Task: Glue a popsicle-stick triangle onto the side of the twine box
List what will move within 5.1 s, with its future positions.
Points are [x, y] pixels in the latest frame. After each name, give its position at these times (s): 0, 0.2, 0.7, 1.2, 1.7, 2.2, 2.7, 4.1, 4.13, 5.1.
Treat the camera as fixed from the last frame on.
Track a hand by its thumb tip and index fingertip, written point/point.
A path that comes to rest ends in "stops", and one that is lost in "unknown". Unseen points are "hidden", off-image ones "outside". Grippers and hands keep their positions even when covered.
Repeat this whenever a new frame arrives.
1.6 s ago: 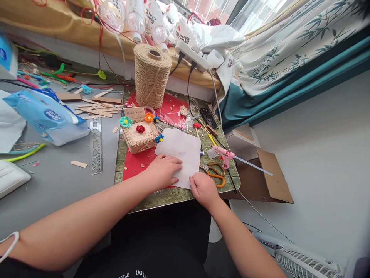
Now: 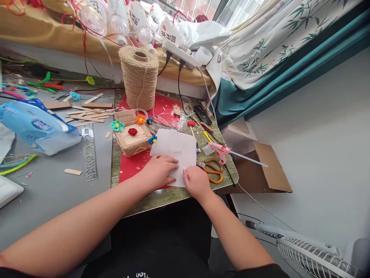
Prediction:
small popsicle-stick piece: [184, 171] [188, 172] [192, 173] [186, 164] [183, 166] [185, 162] [185, 163] [184, 172] [185, 173] [184, 170]
right hand: [184, 170]/[186, 177] [189, 174]/[191, 183] [196, 172]/[194, 176] [188, 168]/[186, 169] [187, 175]/[184, 175] [190, 169]/[185, 165] [188, 166]/[186, 165] [193, 181]/[186, 173] [194, 183]/[187, 175] [188, 172]/[184, 170]

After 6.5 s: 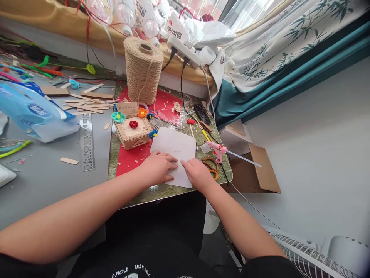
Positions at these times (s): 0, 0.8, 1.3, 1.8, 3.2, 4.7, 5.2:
small popsicle-stick piece: [181, 161] [189, 175] [195, 169] [183, 169] [186, 172] [194, 172] [183, 166]
right hand: [187, 169]/[182, 165] [191, 176]/[187, 174] [197, 171]/[193, 171] [186, 173]/[185, 178] [189, 177]/[188, 180] [192, 173]/[195, 177] [187, 171]/[185, 171]

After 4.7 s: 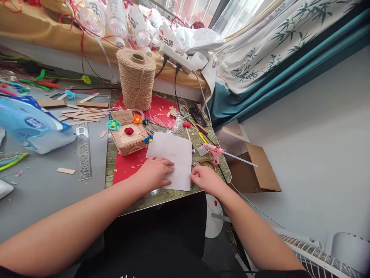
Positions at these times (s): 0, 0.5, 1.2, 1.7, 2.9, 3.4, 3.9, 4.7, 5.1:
small popsicle-stick piece: [191, 175] [181, 170] [182, 169] [187, 184] [179, 174] [179, 172] [182, 167] [174, 172] [173, 178]
left hand: [170, 181]/[174, 173] [170, 181]/[174, 173] [169, 182]/[174, 173] [169, 182]/[174, 174] [180, 176]/[177, 175] [178, 172]/[177, 172] [174, 175]/[173, 174] [167, 183]/[168, 177] [167, 184]/[168, 177]
right hand: [190, 176]/[192, 180] [184, 175]/[183, 175] [185, 170]/[183, 172] [190, 183]/[190, 188] [183, 173]/[182, 178] [183, 174]/[180, 175] [184, 169]/[181, 168] [181, 177]/[180, 182] [179, 181]/[178, 186]

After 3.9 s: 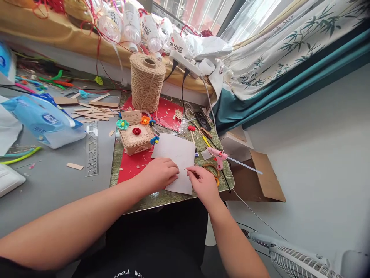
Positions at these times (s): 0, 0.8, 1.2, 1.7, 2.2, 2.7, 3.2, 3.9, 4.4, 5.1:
small popsicle-stick piece: [186, 170] [178, 175] [176, 180] [186, 177] [184, 178] [187, 176] [185, 195] [183, 175] [184, 173] [189, 181]
left hand: [178, 177]/[177, 176] [170, 184]/[171, 179] [170, 185]/[171, 179] [178, 185]/[179, 176] [183, 178]/[183, 179] [184, 177]/[185, 174] [181, 197]/[181, 197] [176, 182]/[177, 184] [175, 182]/[178, 184] [187, 185]/[187, 180]
right hand: [189, 172]/[185, 170] [184, 180]/[183, 185] [182, 184]/[181, 189] [191, 178]/[187, 179] [187, 179]/[185, 180] [188, 177]/[187, 178] [188, 194]/[186, 196] [185, 178]/[185, 182] [189, 177]/[188, 179] [196, 182]/[193, 186]

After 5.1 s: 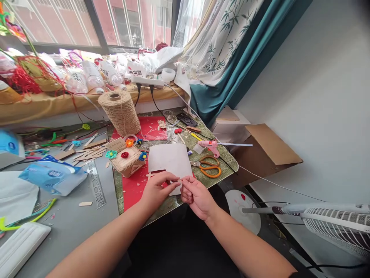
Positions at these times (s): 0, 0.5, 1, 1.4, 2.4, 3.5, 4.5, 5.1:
white paper sheet: [171, 164] [171, 164] [171, 164] [169, 164] [167, 165] [167, 165] [163, 164] [163, 164]
small popsicle-stick piece: [180, 181] [175, 181] [176, 179] [180, 170] [178, 172] [176, 172] [179, 179] [177, 188]
left hand: [180, 185]/[179, 181] [174, 180]/[174, 183] [175, 180]/[174, 178] [172, 177]/[176, 171] [172, 177]/[173, 170] [173, 185]/[173, 174] [171, 182]/[175, 173] [176, 188]/[174, 189]
right hand: [183, 179]/[184, 184] [178, 184]/[178, 184] [180, 179]/[181, 181] [182, 173]/[178, 172] [182, 174]/[179, 173] [178, 173]/[177, 172] [183, 179]/[184, 182] [178, 191]/[177, 189]

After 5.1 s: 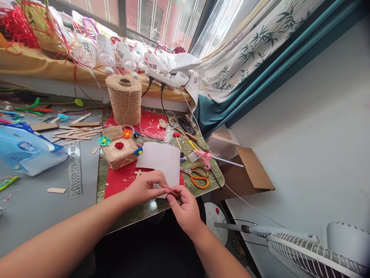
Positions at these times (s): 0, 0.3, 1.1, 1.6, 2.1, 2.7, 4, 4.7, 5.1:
small popsicle-stick piece: [169, 192] [176, 182] [163, 179] [174, 181] [169, 186] [171, 174] [175, 185] [180, 179] [183, 173]
left hand: [169, 193]/[166, 193] [161, 172]/[164, 174] [159, 186]/[161, 172] [161, 187]/[162, 173] [169, 190]/[170, 184] [161, 184]/[163, 175] [167, 184]/[168, 176] [164, 186]/[164, 186] [168, 198]/[174, 186]
right hand: [170, 196]/[168, 193] [178, 185]/[175, 185] [166, 182]/[164, 185] [177, 183]/[173, 182] [172, 188]/[170, 186] [174, 180]/[168, 175] [178, 183]/[176, 187] [183, 184]/[178, 181] [185, 175]/[182, 171]

